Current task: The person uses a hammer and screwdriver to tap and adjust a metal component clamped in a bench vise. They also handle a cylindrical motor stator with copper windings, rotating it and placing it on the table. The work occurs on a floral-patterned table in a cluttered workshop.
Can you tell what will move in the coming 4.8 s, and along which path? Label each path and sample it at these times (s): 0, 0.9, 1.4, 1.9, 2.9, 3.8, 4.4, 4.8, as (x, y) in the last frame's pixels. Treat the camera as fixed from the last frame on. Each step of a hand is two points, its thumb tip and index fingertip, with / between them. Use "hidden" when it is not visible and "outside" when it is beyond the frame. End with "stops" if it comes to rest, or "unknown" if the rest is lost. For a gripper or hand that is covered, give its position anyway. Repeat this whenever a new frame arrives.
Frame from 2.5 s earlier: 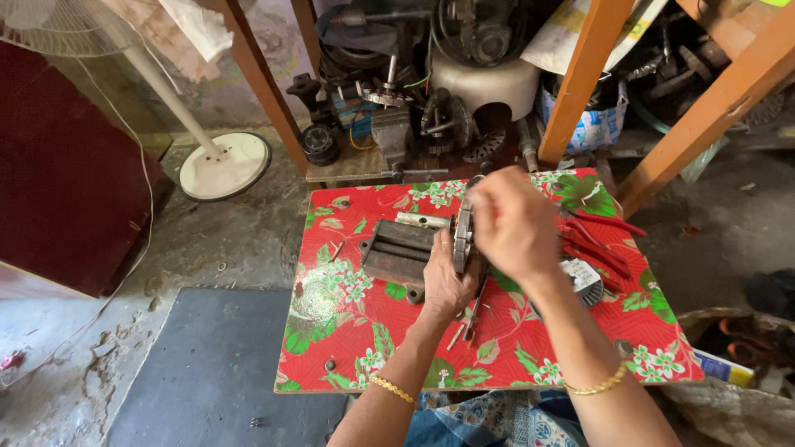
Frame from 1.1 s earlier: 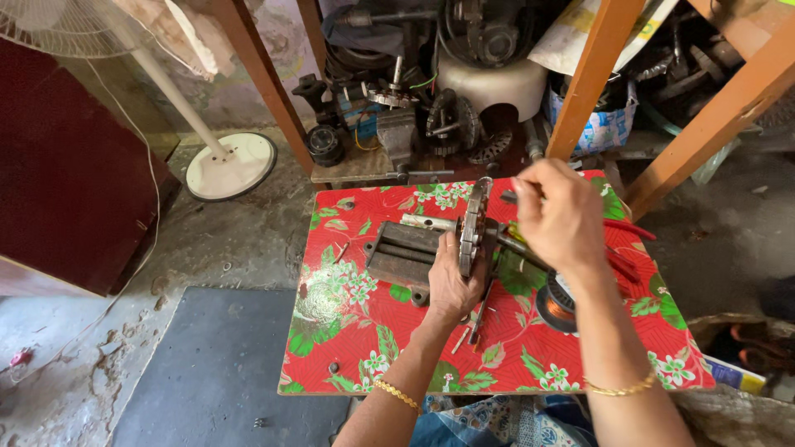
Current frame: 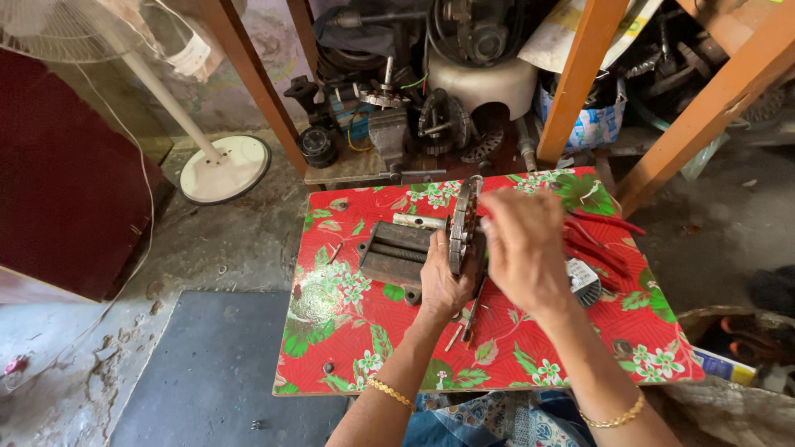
round metal motor stator: (462, 226) (466, 225) (463, 227) (475, 187) (464, 224) (473, 186) (466, 227) (462, 224)
thin copper wire strand: hidden (547, 191) (476, 235) hidden hidden hidden hidden (473, 237)
right hand: (491, 222)/(490, 201) (549, 189)/(555, 192) (477, 237)/(481, 226) (446, 217)/(456, 221) (564, 204)/(577, 184) (442, 227)/(454, 227) (527, 209)/(531, 190) (477, 240)/(483, 238)

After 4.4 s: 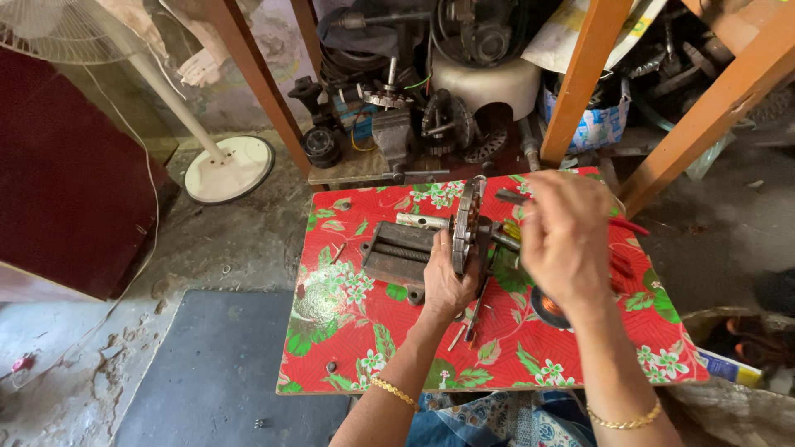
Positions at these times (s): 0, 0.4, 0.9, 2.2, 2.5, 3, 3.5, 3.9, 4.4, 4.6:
round metal motor stator: (466, 226) (462, 223) (465, 230) (465, 230) (468, 225) (466, 225) (473, 188) (467, 226) (466, 226) (465, 220)
thin copper wire strand: hidden (473, 236) hidden hidden (546, 211) (477, 234) (510, 218) (535, 206) (474, 244) hidden
left hand: (475, 250)/(448, 231) (476, 250)/(449, 232) (476, 255)/(451, 230) (478, 254)/(455, 235) (476, 252)/(454, 235) (476, 252)/(452, 232) (486, 257)/(471, 231) (476, 252)/(453, 233) stops
right hand: (526, 207)/(530, 188) (477, 238)/(483, 236) (474, 181)/(482, 188) (471, 190)/(478, 196) (553, 211)/(555, 210) (482, 236)/(485, 235) (435, 236)/(447, 231) (542, 205)/(554, 204) (477, 250)/(481, 242) (464, 247)/(466, 244)

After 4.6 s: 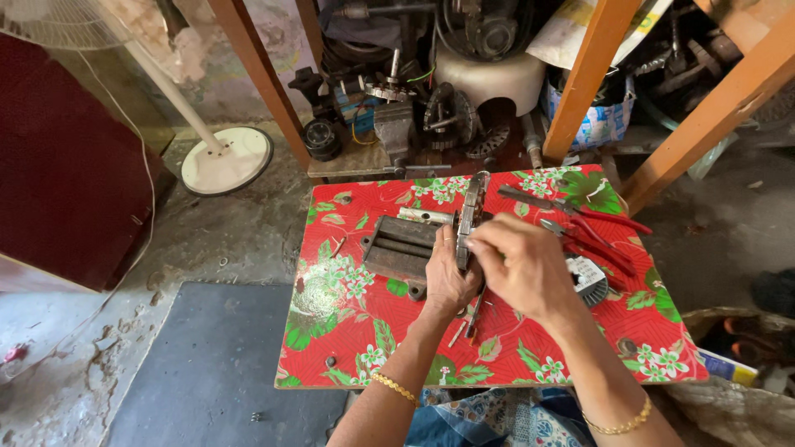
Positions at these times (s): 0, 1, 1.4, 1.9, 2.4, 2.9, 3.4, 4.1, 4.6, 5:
round metal motor stator: (470, 217) (472, 221) (472, 202) (471, 220) (471, 224) (475, 187) (471, 221) stops
thin copper wire strand: hidden hidden hidden (557, 188) (542, 194) (527, 201) (511, 208) (494, 213) (487, 227) (481, 237)
left hand: (481, 252)/(457, 227) (483, 250)/(456, 227) (484, 249)/(462, 227) (480, 248)/(457, 228) (481, 249)/(454, 228) (489, 256)/(473, 233) (480, 246)/(459, 230) (479, 248)/(452, 225) (479, 248)/(454, 229) (484, 250)/(457, 230)
right hand: (470, 244)/(472, 241) (492, 230)/(493, 218) (457, 238)/(459, 237) (561, 189)/(565, 193) (488, 229)/(488, 222) (439, 224)/(451, 228) (525, 207)/(534, 211) (517, 214)/(534, 222) (536, 206)/(544, 188) (489, 243)/(493, 243)

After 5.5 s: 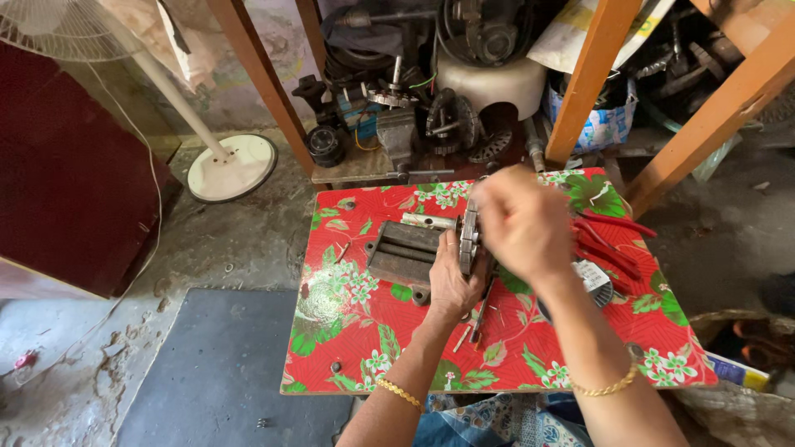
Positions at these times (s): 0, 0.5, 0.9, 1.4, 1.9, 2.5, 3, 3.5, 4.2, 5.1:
round metal motor stator: (470, 231) (472, 223) (469, 221) (465, 240) (472, 221) (471, 212) (473, 222) (471, 223) hidden (471, 222)
thin copper wire strand: (482, 236) (482, 234) (482, 233) hidden hidden hidden (497, 178) hidden hidden (483, 240)
right hand: (476, 191)/(481, 194) (577, 198)/(583, 172) (488, 236)/(488, 233) (463, 205)/(468, 209) (553, 215)/(554, 205) (473, 244)/(480, 246) (508, 174)/(512, 181) (528, 206)/(532, 196) (444, 202)/(453, 206) (487, 241)/(493, 240)

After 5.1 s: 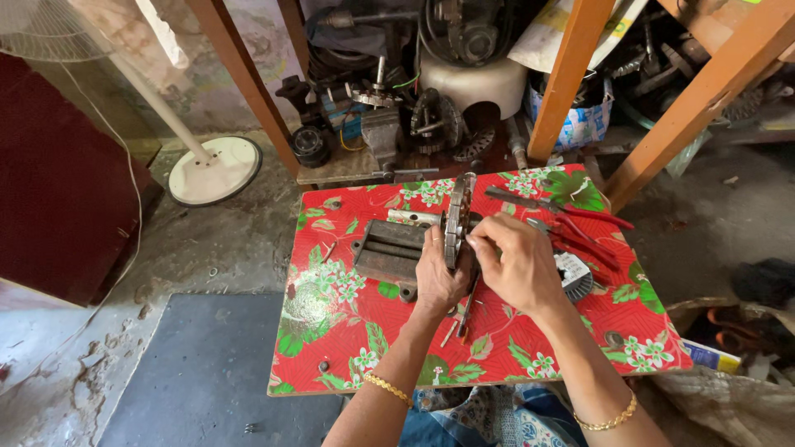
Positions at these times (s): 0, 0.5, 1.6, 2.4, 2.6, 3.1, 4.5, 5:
round metal motor stator: (457, 221) (460, 223) (459, 223) (461, 218) (464, 199) (461, 221) (458, 222) (467, 182)
thin copper wire strand: (468, 236) (487, 175) (533, 187) (514, 202) (509, 205) (497, 215) (469, 241) hidden
right hand: (472, 237)/(478, 236) (490, 173)/(496, 179) (542, 185)/(553, 195) (467, 242)/(470, 242) (439, 252)/(446, 247) (508, 210)/(516, 219) (471, 244)/(475, 235) (438, 211)/(445, 215)

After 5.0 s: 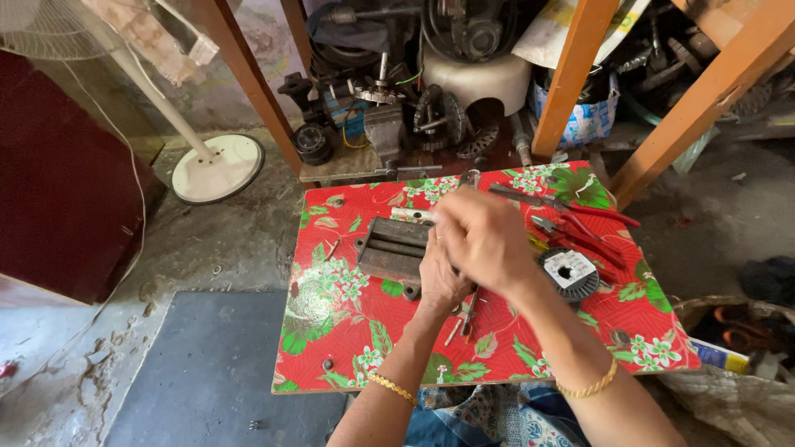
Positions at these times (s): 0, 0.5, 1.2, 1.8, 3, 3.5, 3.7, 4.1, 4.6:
round metal motor stator: (468, 181) (461, 221) (461, 209) (461, 218) (461, 222) (461, 228) (464, 223) (463, 223) (462, 215)
thin copper wire strand: hidden hidden hidden (494, 203) (473, 236) (509, 206) (526, 190) hidden hidden
right hand: (439, 212)/(446, 215) (552, 199)/(553, 186) (449, 244)/(452, 242) (506, 204)/(514, 214) (475, 237)/(480, 231) (444, 207)/(453, 211) (531, 188)/(540, 188) (512, 202)/(519, 190) (459, 246)/(462, 244)

